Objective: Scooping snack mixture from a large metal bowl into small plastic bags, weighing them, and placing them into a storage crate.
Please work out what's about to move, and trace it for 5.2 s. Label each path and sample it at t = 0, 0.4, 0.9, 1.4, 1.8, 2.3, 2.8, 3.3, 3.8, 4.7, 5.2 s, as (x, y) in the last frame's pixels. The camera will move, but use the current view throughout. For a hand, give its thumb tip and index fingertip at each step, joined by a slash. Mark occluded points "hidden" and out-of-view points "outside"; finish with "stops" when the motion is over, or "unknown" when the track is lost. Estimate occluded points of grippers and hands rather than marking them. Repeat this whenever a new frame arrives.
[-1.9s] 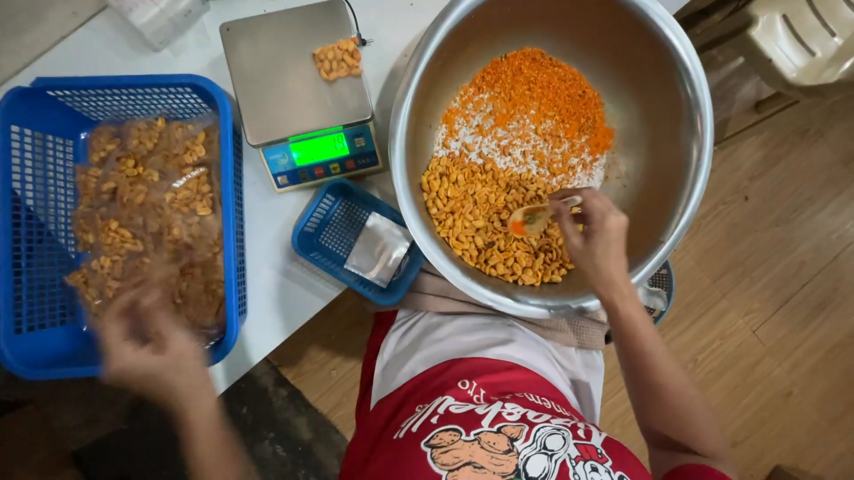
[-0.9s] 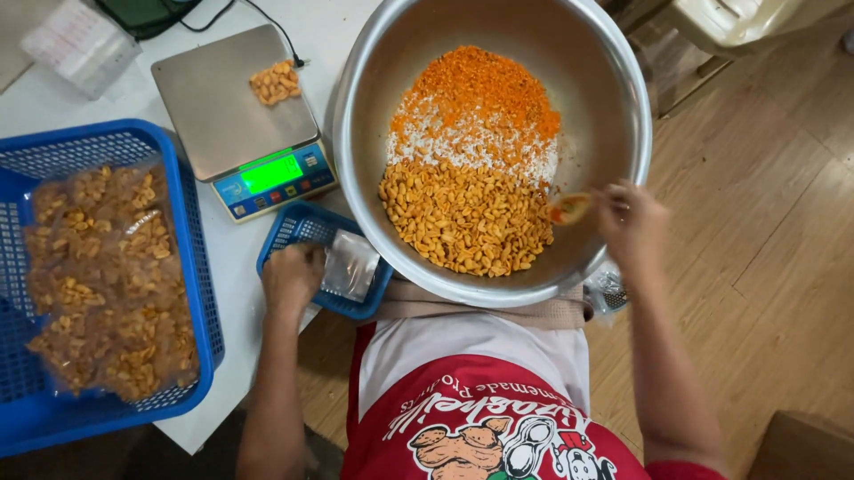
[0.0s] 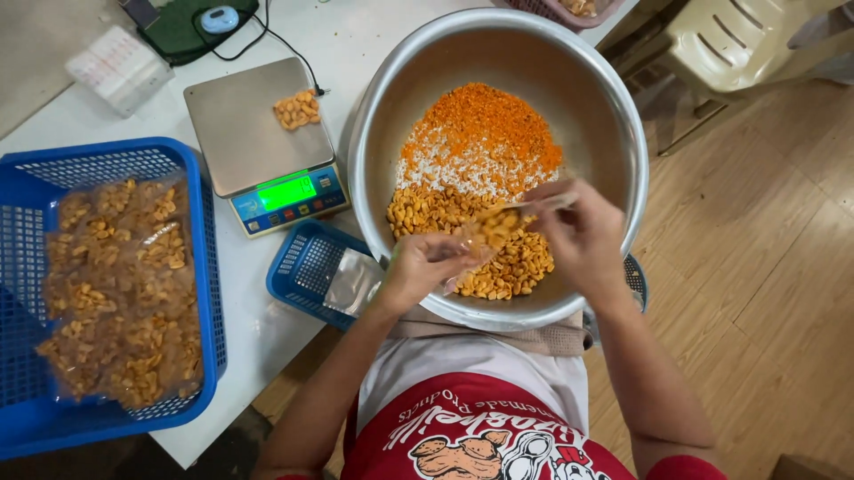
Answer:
small patterned plastic spoon: (523, 211) (506, 219) (528, 199) (525, 233) (517, 213) (512, 212) (643, 234) (497, 238) (534, 201) (500, 221) (502, 226)
small clear snack bag: (299, 113) (299, 113) (299, 113) (299, 113) (294, 119) (141, 356) hidden hidden hidden hidden hidden
small clear snack bag: (460, 253) (483, 248) (479, 242) (262, 102) (223, 125) (223, 125) (223, 125) (223, 125) (223, 125) (223, 125) (215, 124)
small clear snack bag: hidden hidden hidden hidden hidden hidden hidden (333, 245) (453, 251) (327, 106) (294, 123)
left hand: (473, 262)/(469, 247) (485, 265)/(483, 244) (473, 265)/(480, 227) (269, 100)/(266, 93) (275, 126)/(280, 122) (141, 378)/(127, 377) (353, 279)/(327, 279) (336, 268)/(336, 244) (461, 258)/(456, 248) (323, 111)/(330, 107) (198, 127)/(192, 123)
right hand: (532, 201)/(532, 204) (510, 229)/(502, 223) (533, 219)/(530, 218) (531, 227)/(530, 221) (527, 204)/(526, 198) (528, 196)/(527, 204) (678, 221)/(681, 218) (496, 233)/(496, 230) (555, 182)/(552, 181) (509, 211)/(506, 204) (516, 210)/(516, 207)

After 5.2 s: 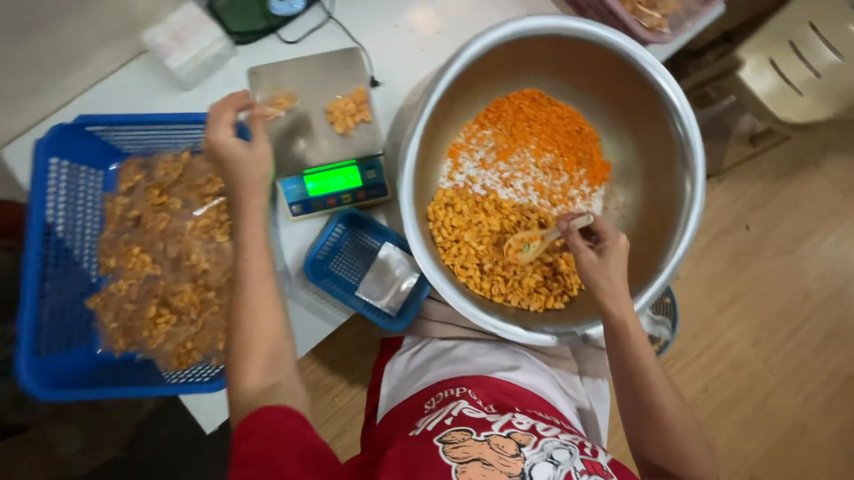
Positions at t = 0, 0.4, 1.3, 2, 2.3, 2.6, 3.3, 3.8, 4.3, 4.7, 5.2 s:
small patterned plastic spoon: (543, 239) (588, 213) (567, 240) (531, 253) (543, 245) (582, 214) (597, 195) (527, 244) (578, 224) (578, 215) (581, 235)
small clear snack bag: (274, 107) (470, 240) hidden hidden hidden hidden hidden hidden hidden hidden hidden
small clear snack bag: (350, 113) (350, 113) (350, 113) (350, 113) (350, 113) (350, 113) (350, 113) (350, 113) (398, 175) (510, 246) (195, 200)
small clear snack bag: hidden hidden hidden hidden (362, 240) (483, 258) (519, 246) (297, 105) (285, 112) stops
left hand: (257, 108)/(253, 104) (489, 275)/(482, 231) (295, 251)/(238, 236) (371, 262)/(359, 270) (368, 251)/(381, 242) (491, 266)/(487, 256) (522, 244)/(531, 237) (310, 142)/(311, 101) (420, 192)/(416, 180) (509, 280)/(521, 226) (197, 223)/(203, 216)
right hand: (559, 224)/(559, 221) (611, 205)/(610, 204) (586, 224)/(580, 231) (538, 246)/(537, 245) (557, 233)/(557, 233) (607, 194)/(607, 192) (614, 209)/(609, 201) (539, 234)/(537, 231) (599, 212)/(599, 210) (597, 222)/(594, 218) (602, 230)/(601, 227)

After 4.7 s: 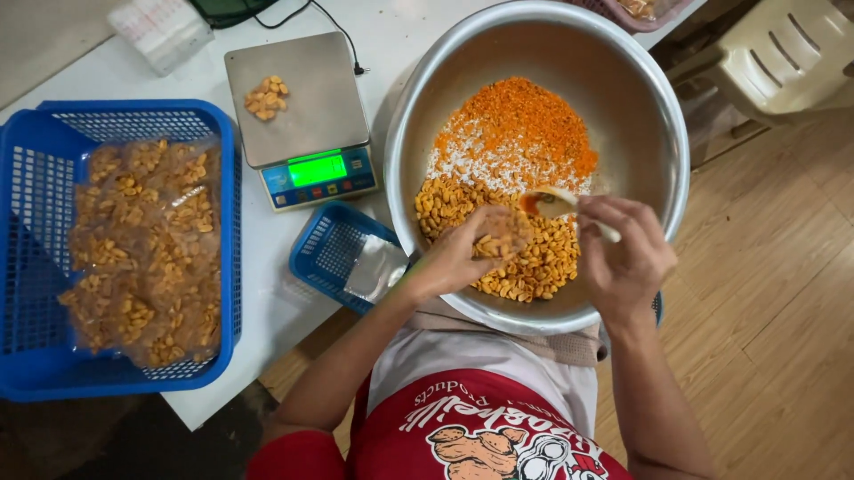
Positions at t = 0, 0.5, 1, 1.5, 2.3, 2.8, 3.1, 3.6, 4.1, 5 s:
small patterned plastic spoon: (566, 204) (568, 225) (570, 236) (537, 242) (535, 213) (587, 195) (543, 227) (526, 228) (570, 212) (542, 236)
small clear snack bag: (498, 236) (172, 190) hidden hidden hidden hidden hidden hidden hidden hidden
small clear snack bag: (267, 99) (267, 99) (267, 99) (267, 99) (267, 99) (267, 99) (267, 99) (268, 100) (485, 240) (180, 168)
small clear snack bag: hidden hidden hidden (359, 237) (489, 250) (507, 241) (398, 93) (333, 93) stops
left hand: (497, 270)/(508, 217) (173, 215)/(180, 207) (364, 257)/(349, 256) (363, 238)/(370, 226) (496, 261)/(496, 236) (508, 241)/(510, 226) (383, 98)/(387, 93) (260, 102)/(256, 104) (485, 266)/(500, 220) (250, 165)/(209, 138)
right hand: (584, 211)/(581, 207) (589, 220)/(587, 216) (587, 227)/(592, 230) (535, 240)/(533, 234) (541, 225)/(538, 223) (614, 185)/(616, 181) (558, 218)/(557, 210) (543, 214)/(540, 211) (593, 198)/(595, 198) (568, 218)/(565, 218)

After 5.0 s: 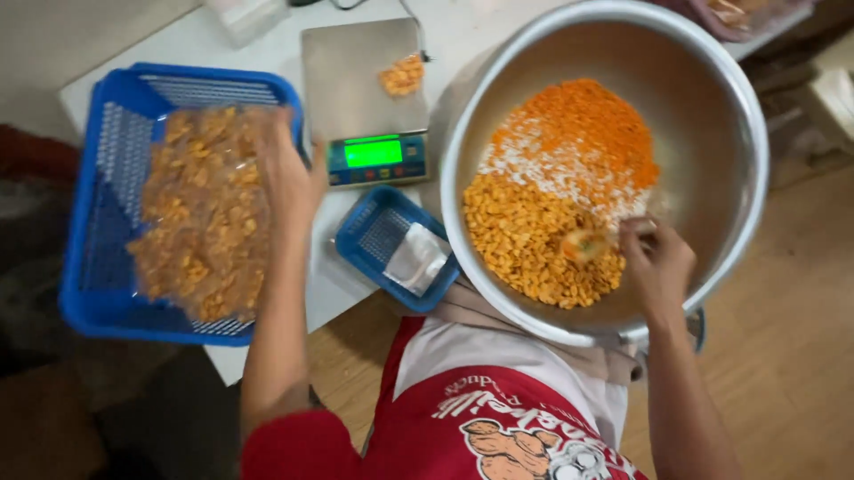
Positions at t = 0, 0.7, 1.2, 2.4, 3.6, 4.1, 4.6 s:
small patterned plastic spoon: (596, 243) (567, 239) (619, 211) (584, 232) (555, 238) (622, 214) (648, 199)
small clear snack bag: hidden (405, 219) (530, 246) (341, 85) (335, 77) stops
small clear snack bag: hidden hidden hidden hidden (403, 220) (533, 251) (563, 233)
left hand: (317, 137)/(283, 106) (416, 220)/(422, 207) (548, 253)/(547, 228) (399, 89)/(393, 100) (411, 222)/(414, 208) (554, 254)/(550, 239) (570, 247)/(575, 222)
right hand: (628, 227)/(624, 227) (584, 231)/(584, 229) (629, 204)/(635, 202) (602, 224)/(595, 218) (563, 229)/(564, 226) (650, 209)/(648, 215) (666, 210)/(662, 205)

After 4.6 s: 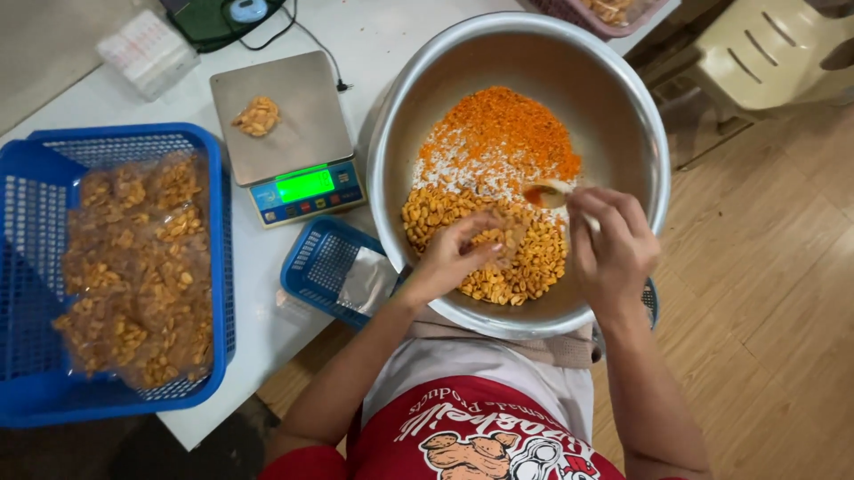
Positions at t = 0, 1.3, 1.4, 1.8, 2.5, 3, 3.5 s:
small patterned plastic spoon: (558, 196) (531, 239) (529, 233) (496, 237) (553, 201) (526, 241) (482, 213)
small clear snack bag: (258, 117) (258, 117) (258, 117) (269, 146) (483, 239) (119, 239) hidden
small clear snack bag: (496, 237) (317, 98) (309, 98) stops
left hand: (503, 250)/(504, 225) (319, 112)/(322, 113) (303, 145)/(307, 103) (237, 131)/(240, 127) (484, 264)/(487, 220) (151, 220)/(89, 232) (345, 267)/(341, 270)
right hand: (575, 203)/(570, 199) (548, 227)/(545, 224) (543, 224)/(538, 219) (505, 226)/(505, 223) (573, 203)/(575, 201) (538, 232)/(537, 223) (478, 214)/(480, 203)

